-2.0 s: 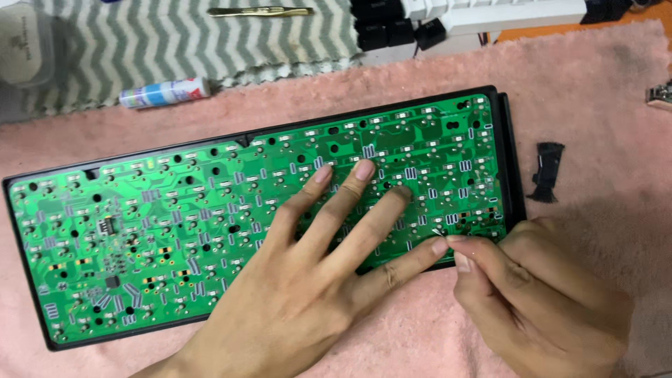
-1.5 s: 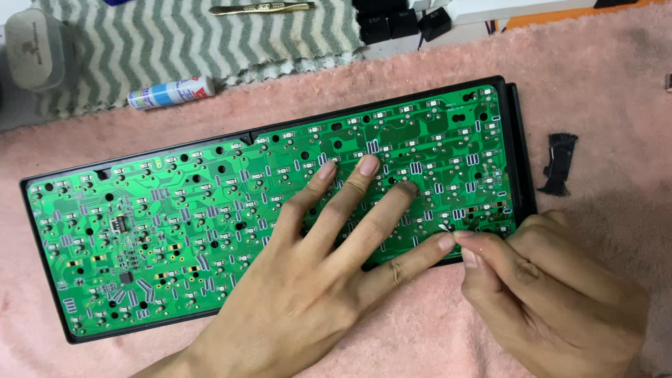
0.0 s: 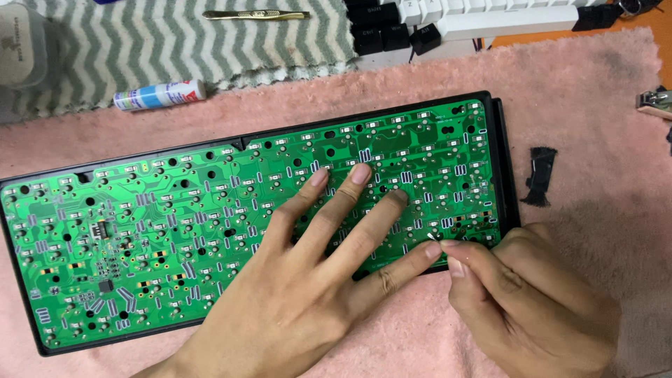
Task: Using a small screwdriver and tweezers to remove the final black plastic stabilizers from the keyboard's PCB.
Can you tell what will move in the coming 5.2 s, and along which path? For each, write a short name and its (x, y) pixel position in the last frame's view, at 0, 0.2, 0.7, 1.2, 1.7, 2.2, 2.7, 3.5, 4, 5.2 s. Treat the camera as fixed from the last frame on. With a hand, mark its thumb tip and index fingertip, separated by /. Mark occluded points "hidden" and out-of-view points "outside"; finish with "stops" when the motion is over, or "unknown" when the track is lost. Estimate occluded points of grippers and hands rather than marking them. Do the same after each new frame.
small silver screwdriver: (435, 238) (434, 240) (449, 247) (527, 213) (599, 183) (563, 221) (525, 262) hidden hidden (547, 193)
black frayed fabric strip: (540, 175) (540, 175) (540, 175) (540, 175) (525, 168) (564, 172) (475, 229) (561, 205) (570, 183) hidden
left hand: (374, 275)/(442, 243) (379, 277)/(442, 244) (376, 279)/(443, 247) (404, 298)/(384, 242) (353, 292)/(347, 159) (351, 297)/(338, 165) (359, 290)/(338, 167) (365, 296)/(346, 165) (372, 309)/(350, 172) (389, 289)/(428, 251)
right hand: (457, 254)/(447, 244) (458, 253)/(447, 245) (475, 256)/(456, 249) (608, 187)/(606, 178) (541, 183)/(551, 175) (554, 183)/(570, 168) (485, 236)/(472, 217) (553, 206)/(547, 202) (566, 192)/(590, 151) (481, 209)/(526, 198)

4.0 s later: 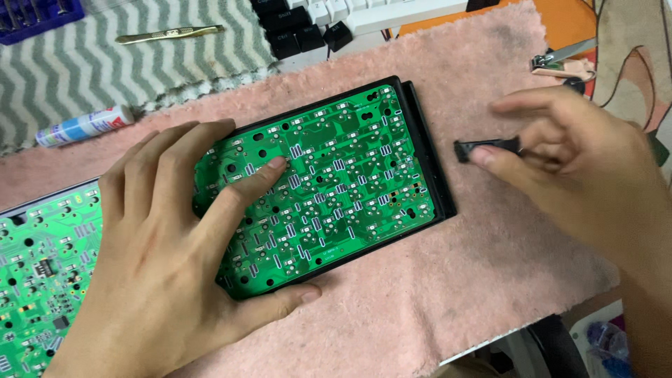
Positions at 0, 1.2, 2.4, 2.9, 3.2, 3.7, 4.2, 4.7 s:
small silver screwdriver: hidden (452, 160) (433, 185) (441, 152) (442, 148) (430, 158) (425, 164) (426, 165)
black frayed fabric strip: (487, 148) hidden (466, 155) stops
left hand: (322, 292)/(277, 170) (338, 272)/(362, 230) (334, 265)/(359, 228) (330, 265)/(359, 230) (336, 266)/(357, 232) stops
right hand: (483, 156)/(497, 117) (403, 184)/(436, 167) (384, 203)/(408, 188) (400, 167)/(421, 164) (426, 148)/(423, 156) (392, 177)/(437, 104) (390, 179)/(429, 120) (395, 177)/(435, 120)

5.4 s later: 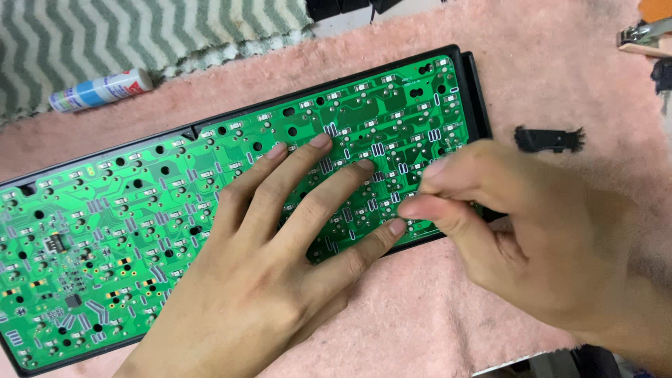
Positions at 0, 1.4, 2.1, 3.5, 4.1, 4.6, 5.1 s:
small silver screwdriver: hidden (545, 174) (547, 174) hidden (429, 205) hidden hidden
left hand: (365, 258)/(398, 220) (365, 266)/(396, 226) (367, 264)/(399, 224) (367, 260)/(399, 223) (356, 259)/(404, 222) (378, 260)/(430, 211) (366, 260)/(428, 207)
right hand: (411, 202)/(427, 185) (485, 171)/(577, 161) (555, 184)/(523, 158) (442, 201)/(459, 193) (440, 198)/(453, 200) (442, 198)/(454, 206) (437, 202)/(442, 205)

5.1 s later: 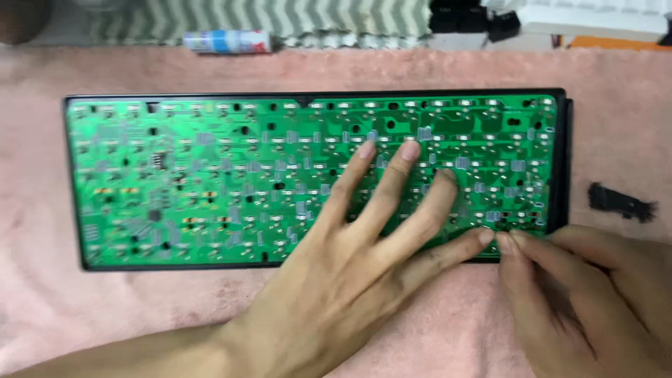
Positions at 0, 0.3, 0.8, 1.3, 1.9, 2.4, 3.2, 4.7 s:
left hand: (422, 265)/(504, 232) (425, 266)/(506, 237) (441, 269)/(505, 236) (439, 272)/(501, 235) (441, 267)/(501, 232) (446, 271)/(506, 233) stops
right hand: (508, 231)/(514, 235) (524, 229)/(531, 236) (512, 235)/(523, 235) (512, 231)/(524, 238) (512, 234)/(520, 239) (515, 235)/(526, 236) (507, 241)/(520, 242) (497, 240)/(509, 251)

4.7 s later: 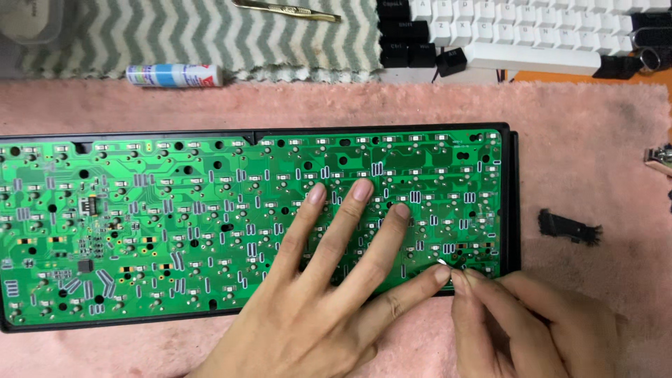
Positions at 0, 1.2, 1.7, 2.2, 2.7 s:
left hand: (400, 309)/(456, 266) (408, 314)/(453, 265) (414, 319)/(456, 264) (408, 305)/(456, 261) (412, 315)/(456, 265)

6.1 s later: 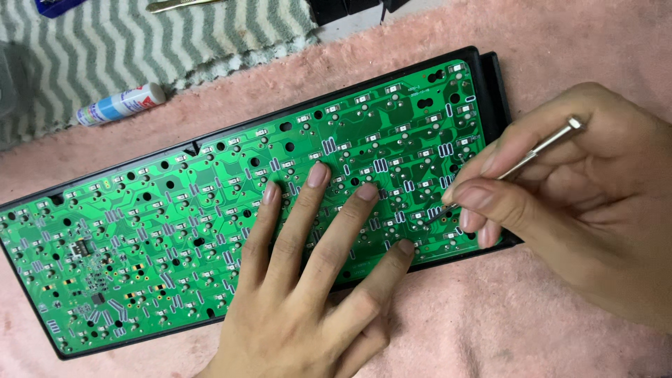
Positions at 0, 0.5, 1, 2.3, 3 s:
small silver screwdriver: hidden hidden (545, 172) (469, 286) (460, 286)
left hand: (395, 308)/(406, 252) (400, 304)/(409, 250) (386, 304)/(404, 255) (380, 322)/(378, 259) (385, 321)/(395, 249)

